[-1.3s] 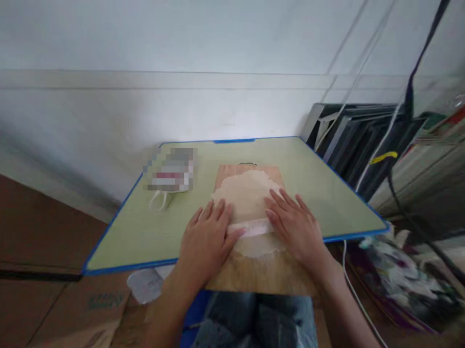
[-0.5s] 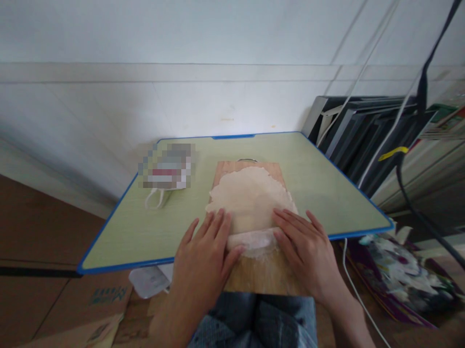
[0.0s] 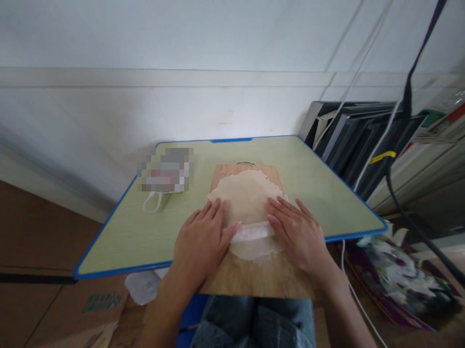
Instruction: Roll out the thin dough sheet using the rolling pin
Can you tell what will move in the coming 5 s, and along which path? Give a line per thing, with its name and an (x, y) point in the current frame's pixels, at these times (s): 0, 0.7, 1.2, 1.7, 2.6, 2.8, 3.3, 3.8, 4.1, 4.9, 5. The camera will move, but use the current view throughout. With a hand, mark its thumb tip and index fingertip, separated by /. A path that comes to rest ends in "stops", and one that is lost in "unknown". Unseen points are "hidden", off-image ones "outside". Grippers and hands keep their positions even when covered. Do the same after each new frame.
wooden rolling pin: (249, 232) (249, 236) (251, 240) (256, 249) (252, 234) (249, 227) (250, 228) (254, 244) (246, 219) (248, 222) (250, 229)
left hand: (235, 223)/(226, 203) (236, 232)/(230, 210) (234, 235)/(230, 215) (237, 262)/(234, 231) (234, 228)/(228, 209) (233, 214)/(227, 200) (234, 224)/(227, 207) (238, 254)/(234, 223) (236, 211)/(228, 199) (232, 227)/(228, 202) (231, 239)/(227, 212)
right hand: (270, 217)/(263, 207) (271, 229)/(265, 213) (274, 240)/(270, 218) (283, 265)/(279, 235) (274, 239)/(269, 220) (270, 217)/(267, 207) (268, 224)/(266, 205) (274, 244)/(272, 219) (261, 204)/(258, 199) (264, 218)/(264, 205) (269, 235)/(269, 214)

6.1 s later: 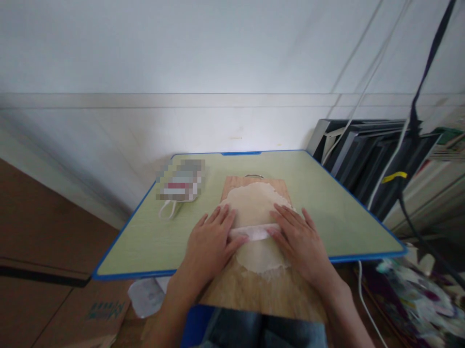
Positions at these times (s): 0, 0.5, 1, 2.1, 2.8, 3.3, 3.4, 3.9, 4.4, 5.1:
wooden rolling pin: (254, 233) (257, 239) (259, 252) (255, 236) (257, 238) (258, 239) (256, 235) (259, 243) stops
left hand: (242, 236)/(236, 211) (239, 246)/(236, 219) (238, 262)/(238, 232) (243, 242)/(236, 215) (240, 246)/(237, 221) (238, 244)/(237, 224) (241, 240)/(237, 219) (236, 247)/(237, 228) (235, 250)/(240, 236) (240, 251)/(241, 230)
right hand: (271, 229)/(269, 215) (277, 246)/(276, 224) (287, 274)/(284, 242) (272, 237)/(273, 219) (273, 244)/(276, 220) (277, 247)/(276, 223) (274, 238)/(274, 218) (282, 258)/(281, 231) stops

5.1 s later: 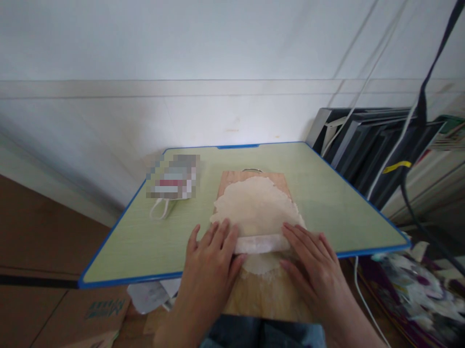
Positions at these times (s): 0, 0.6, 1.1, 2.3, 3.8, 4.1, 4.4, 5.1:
wooden rolling pin: (258, 244) (259, 246) (259, 243) (258, 230) (260, 244) (261, 247) (260, 241) (262, 247)
left hand: (238, 251)/(238, 229) (239, 252)/(240, 230) (239, 251)/(240, 227) (243, 233)/(240, 211) (242, 253)/(240, 227) (243, 253)/(240, 228) (244, 249)/(239, 222) (247, 254)/(240, 225)
right hand: (284, 259)/(281, 232) (282, 260)/(280, 234) (282, 255)/(281, 230) (271, 234)/(274, 211) (285, 257)/(284, 228) (289, 264)/(286, 233) (280, 250)/(281, 226) (286, 258)/(286, 231)

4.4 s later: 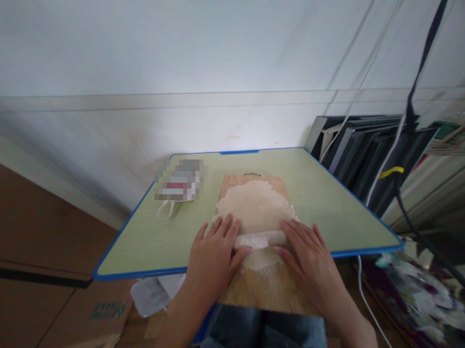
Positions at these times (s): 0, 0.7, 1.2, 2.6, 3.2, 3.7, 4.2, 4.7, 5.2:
wooden rolling pin: (258, 240) (260, 245) (260, 243) (259, 245) (261, 255) (262, 261) (258, 247) (258, 248) (263, 264)
left hand: (244, 247)/(239, 223) (247, 252)/(240, 225) (249, 251)/(241, 221) (252, 249)/(243, 223) (241, 258)/(243, 236) (234, 267)/(247, 248) (248, 248)/(252, 231) (252, 250)/(252, 240) (239, 271)/(249, 259)
right hand: (276, 248)/(279, 226) (281, 255)/(282, 231) (277, 251)/(280, 229) (277, 248)/(277, 229) (283, 266)/(282, 240) (288, 284)/(286, 250) (280, 254)/(280, 232) (281, 255)/(280, 235) (291, 294)/(288, 257)

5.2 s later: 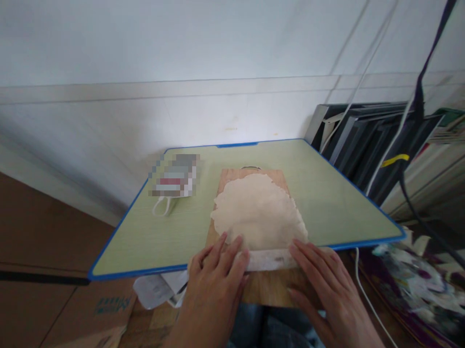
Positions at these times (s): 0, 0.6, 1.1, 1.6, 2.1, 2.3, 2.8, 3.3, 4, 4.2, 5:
wooden rolling pin: (263, 260) (264, 260) (261, 243) (261, 242) (264, 259) (259, 244) (263, 260) (265, 261) (262, 251) (263, 259) (263, 253)
left hand: (239, 268)/(249, 255) (253, 273)/(247, 241) (253, 243)/(244, 218) (254, 250)/(244, 219) (253, 272)/(247, 239) (255, 249)/(243, 219) (247, 271)/(243, 237) (244, 271)/(245, 241) (248, 263)/(243, 229) (247, 268)/(248, 239) (252, 260)/(247, 231)
right hand: (292, 289)/(289, 253) (294, 285)/(289, 249) (280, 248)/(280, 226) (278, 247)/(278, 222) (287, 278)/(285, 243) (276, 249)/(277, 221) (287, 286)/(287, 247) (286, 281)/(285, 244) (285, 259)/(280, 233) (291, 281)/(285, 247) (290, 266)/(285, 238)

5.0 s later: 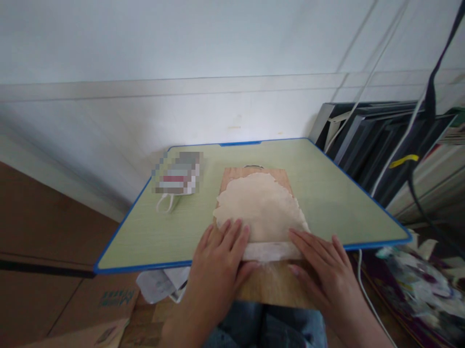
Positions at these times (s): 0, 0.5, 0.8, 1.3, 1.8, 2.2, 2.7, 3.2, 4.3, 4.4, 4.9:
left hand: (254, 258)/(249, 229) (252, 267)/(250, 239) (253, 248)/(247, 223) (256, 275)/(250, 242) (253, 260)/(248, 231) (253, 253)/(247, 221) (255, 260)/(251, 231) (254, 264)/(250, 235) (250, 256)/(247, 227) (250, 257)/(248, 230) (251, 255)/(247, 224)
right hand: (292, 266)/(287, 237) (297, 275)/(291, 247) (286, 251)/(285, 229) (292, 280)/(291, 247) (288, 257)/(286, 234) (285, 247)/(283, 228) (293, 261)/(289, 239) (293, 258)/(289, 239) (290, 249)/(285, 234) (292, 254)/(287, 236) (290, 248)/(284, 229)

